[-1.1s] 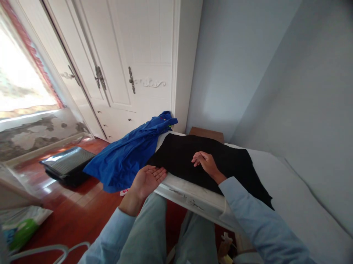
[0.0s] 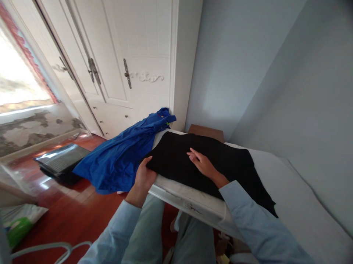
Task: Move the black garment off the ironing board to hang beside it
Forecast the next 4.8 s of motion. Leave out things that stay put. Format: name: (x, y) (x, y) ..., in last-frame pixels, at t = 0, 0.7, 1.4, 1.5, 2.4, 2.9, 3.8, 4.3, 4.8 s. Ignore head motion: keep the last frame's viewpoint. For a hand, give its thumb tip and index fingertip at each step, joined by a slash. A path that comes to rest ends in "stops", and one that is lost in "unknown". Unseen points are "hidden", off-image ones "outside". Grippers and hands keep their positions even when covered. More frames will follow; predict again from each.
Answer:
black garment: (205, 163) (202, 162) (201, 162) (202, 161) (196, 160) (195, 163) (203, 166) (228, 171) (285, 185)
left hand: (153, 157)/(154, 151) (151, 160)/(154, 153) (156, 160)/(158, 156) (157, 160)/(160, 157) (149, 156)/(154, 150) (147, 157)/(151, 150) (158, 149)/(155, 148) (178, 142)/(177, 140) (203, 133)/(203, 130)
right hand: (189, 156)/(187, 149) (192, 154)/(186, 150) (188, 155)/(186, 154) (185, 167)/(184, 160) (245, 182)/(245, 175) (259, 167)/(245, 175) (238, 148)/(239, 147) (274, 145)/(275, 147) outside

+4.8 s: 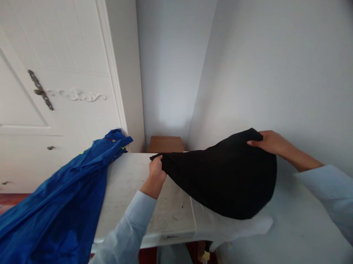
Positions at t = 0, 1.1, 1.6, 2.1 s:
black garment: (226, 177) (241, 213) (234, 222) (225, 214)
left hand: (163, 157)/(162, 153) (183, 152)/(185, 149) (196, 146)/(195, 143) (187, 159)/(187, 157)
right hand: (248, 142)/(251, 144) (298, 228)/(300, 234) unknown

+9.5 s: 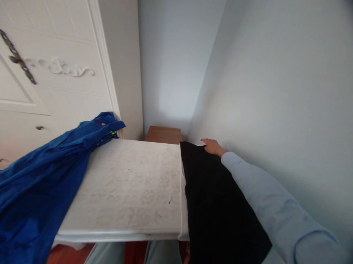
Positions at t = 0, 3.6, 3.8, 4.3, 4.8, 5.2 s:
black garment: (218, 202) (213, 202) (212, 206) (215, 217) (212, 211) (209, 210)
right hand: (207, 147)/(201, 141) (210, 147)/(210, 144) (211, 149)/(210, 144) (226, 179)/(228, 171) (226, 172)/(230, 167) (225, 171)/(229, 167)

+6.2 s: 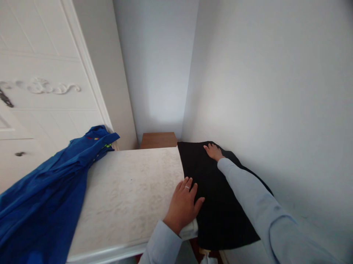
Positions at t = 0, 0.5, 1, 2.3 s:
left hand: (202, 199)/(197, 184) (203, 195)/(198, 185) (179, 199)/(185, 197) (138, 165)/(128, 176)
right hand: (204, 146)/(208, 145) (194, 148)/(194, 144) (152, 169)/(150, 171) (140, 180)/(135, 178)

